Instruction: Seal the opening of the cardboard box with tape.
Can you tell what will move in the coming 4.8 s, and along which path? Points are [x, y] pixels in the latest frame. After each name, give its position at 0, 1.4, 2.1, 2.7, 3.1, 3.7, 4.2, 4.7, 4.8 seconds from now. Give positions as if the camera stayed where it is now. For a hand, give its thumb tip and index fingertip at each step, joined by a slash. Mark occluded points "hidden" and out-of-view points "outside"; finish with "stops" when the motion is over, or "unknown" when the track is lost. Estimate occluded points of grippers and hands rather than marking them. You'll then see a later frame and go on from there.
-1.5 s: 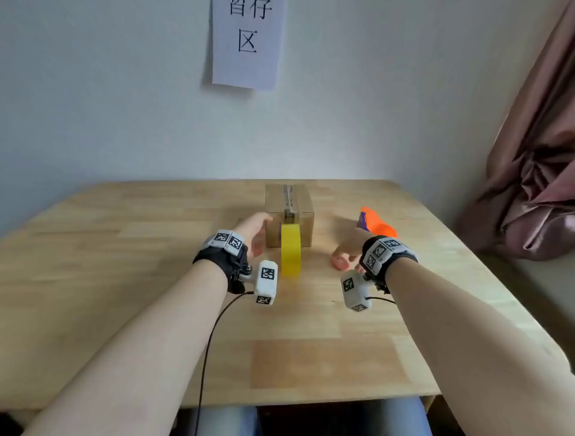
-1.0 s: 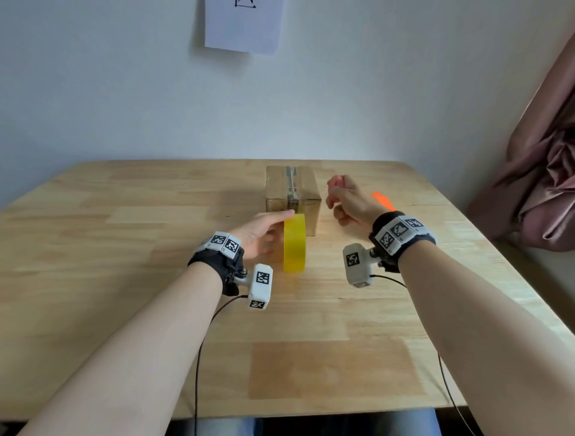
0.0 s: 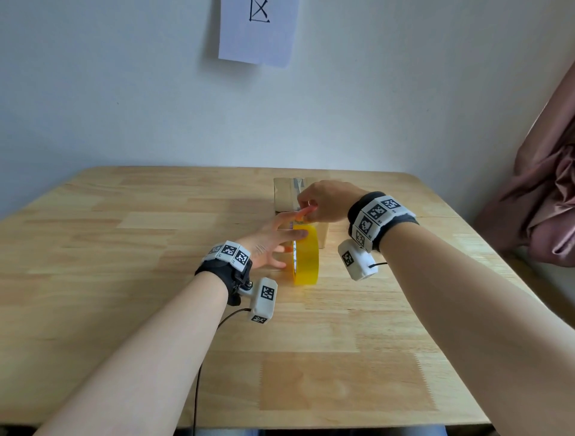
yellow tape roll: [305, 254] [309, 255] [315, 267] [352, 281] [364, 260] [398, 280] [404, 261] stops
small round pink cutter: [306, 211] [350, 273] stops
left hand: [310, 235]/[301, 216] [314, 234]/[306, 216] [309, 223]/[307, 226] [310, 223]/[310, 225] [310, 222]/[308, 224] [306, 224]/[304, 226] stops
right hand: [302, 215]/[309, 216] [311, 215]/[322, 247] [305, 242]/[315, 261] [329, 251]/[348, 265] [339, 236]/[355, 249] [367, 268]/[387, 258] [304, 206]/[301, 205] [296, 218]/[298, 212] [294, 217]/[297, 209]

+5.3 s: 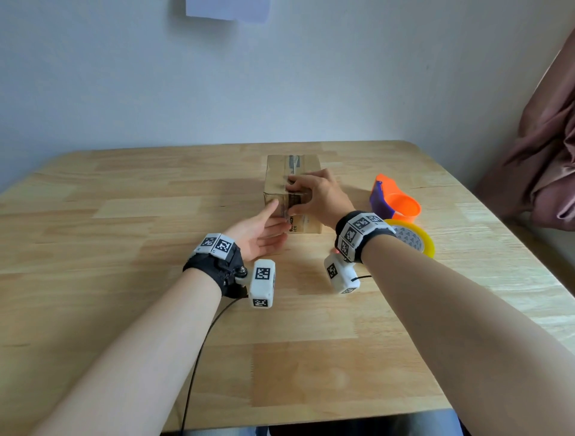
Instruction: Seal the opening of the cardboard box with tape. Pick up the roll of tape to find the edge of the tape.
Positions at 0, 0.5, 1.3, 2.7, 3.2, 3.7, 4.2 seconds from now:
yellow tape roll: [407, 240] [407, 240] [407, 240] [392, 272] [342, 256] [272, 222] [280, 198]
left hand: [280, 200]/[289, 224] [273, 193]/[288, 228] [289, 211]/[290, 230] [315, 228]/[317, 229] [315, 200]/[319, 217] [288, 211]/[286, 202] [290, 213]/[286, 202]
right hand: [287, 215]/[289, 185] [285, 213]/[292, 192] [298, 214]/[292, 190] [371, 255]/[374, 232] [334, 187]/[335, 178] [285, 196]/[283, 185] [286, 200]/[283, 173]

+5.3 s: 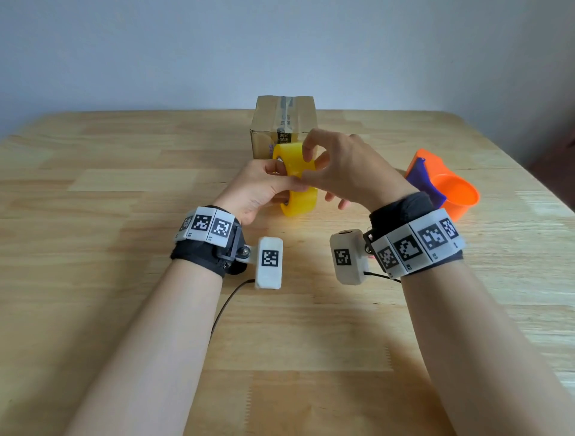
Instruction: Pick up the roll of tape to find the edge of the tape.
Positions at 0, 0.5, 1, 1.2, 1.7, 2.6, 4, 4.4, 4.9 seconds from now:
yellow tape roll: [296, 179] [289, 176] [307, 173] [304, 178] [309, 181] [306, 187] [305, 182] [305, 181] [307, 187]
left hand: [306, 189]/[297, 179] [301, 176]/[296, 171] [307, 204]/[310, 174] [309, 205]/[305, 180] [316, 216]/[302, 195] [324, 198]/[320, 192] [309, 175]/[315, 167] [309, 175]/[314, 164] [315, 183]/[318, 166]
right hand: [303, 175]/[306, 161] [304, 175]/[308, 183] [297, 157]/[314, 137] [299, 157]/[312, 142] [300, 151]/[328, 147] [291, 168]/[320, 154] [308, 152]/[308, 156] [324, 131]/[323, 141] [308, 156]/[307, 153]

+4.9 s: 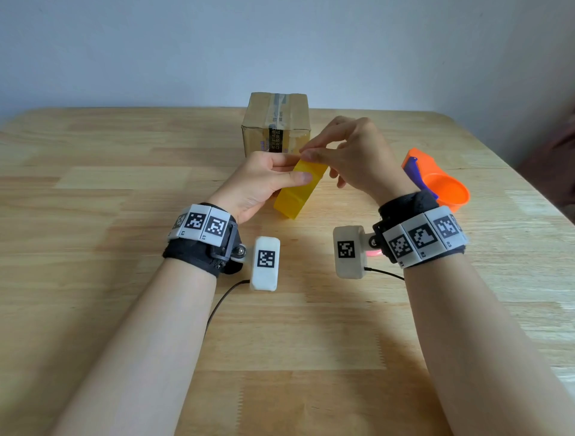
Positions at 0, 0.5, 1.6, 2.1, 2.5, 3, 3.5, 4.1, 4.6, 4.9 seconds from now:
yellow tape roll: [300, 185] [293, 185] [297, 189] [295, 190] [296, 190] [308, 181] [310, 188] [313, 191] [307, 185] [311, 188]
left hand: [308, 181]/[312, 164] [285, 145]/[290, 150] [314, 175]/[312, 155] [313, 173]/[311, 153] [312, 172]/[309, 153] [300, 199]/[308, 160] [317, 198]/[322, 181] [330, 213]/[327, 189] [323, 188]/[319, 181] [320, 201]/[320, 188]
right hand: [301, 154]/[300, 150] [317, 138]/[318, 145] [311, 165]/[304, 126] [310, 165]/[306, 124] [311, 165]/[309, 130] [293, 177]/[319, 128] [295, 162]/[329, 131] [297, 169]/[331, 131] [289, 165]/[325, 130] [298, 171]/[327, 134]

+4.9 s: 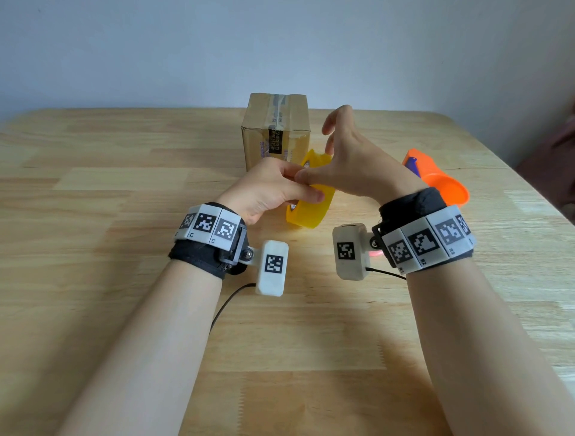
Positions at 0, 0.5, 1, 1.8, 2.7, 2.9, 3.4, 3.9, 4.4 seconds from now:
yellow tape roll: [311, 189] [309, 187] [308, 184] [301, 182] [298, 184] [303, 186] [294, 182] [299, 185] [294, 183]
left hand: [320, 202]/[320, 189] [317, 200]/[314, 189] [317, 201]/[313, 192] [311, 197]/[313, 181] [323, 180]/[316, 178] [330, 193]/[321, 187] [320, 183]/[308, 183] [325, 192]/[311, 189] [318, 188]/[308, 185]
right hand: [298, 172]/[327, 135] [291, 175]/[332, 136] [294, 180]/[338, 133] [329, 157]/[330, 119] [322, 164]/[335, 125] [332, 163]/[345, 137] [322, 170]/[331, 130] [331, 174]/[336, 137] [324, 171]/[335, 134]

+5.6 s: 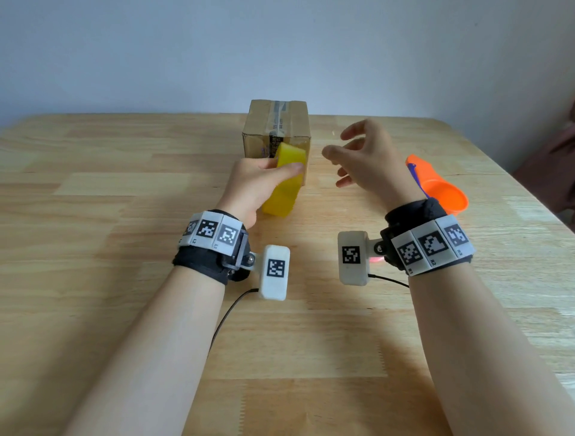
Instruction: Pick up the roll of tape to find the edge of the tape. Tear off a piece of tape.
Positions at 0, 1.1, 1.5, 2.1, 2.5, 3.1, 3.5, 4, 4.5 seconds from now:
yellow tape roll: [284, 180] [318, 175] [319, 177] [321, 179] [331, 183] [328, 183] [316, 198] [295, 203] [293, 200]
left hand: [304, 165]/[298, 171] [295, 145]/[294, 146] [290, 143]/[293, 146] [291, 151]/[292, 150] [292, 155]/[295, 153] [287, 139]/[291, 141] [299, 134]/[304, 136] [287, 126]/[289, 102] [289, 145]/[287, 140]
right hand: [325, 150]/[339, 141] [314, 166]/[312, 177] [312, 162]/[316, 179] [311, 155]/[315, 173] [320, 161]/[327, 180] [311, 166]/[316, 179] [296, 163]/[305, 146] [302, 142]/[303, 154] [307, 138]/[304, 153]

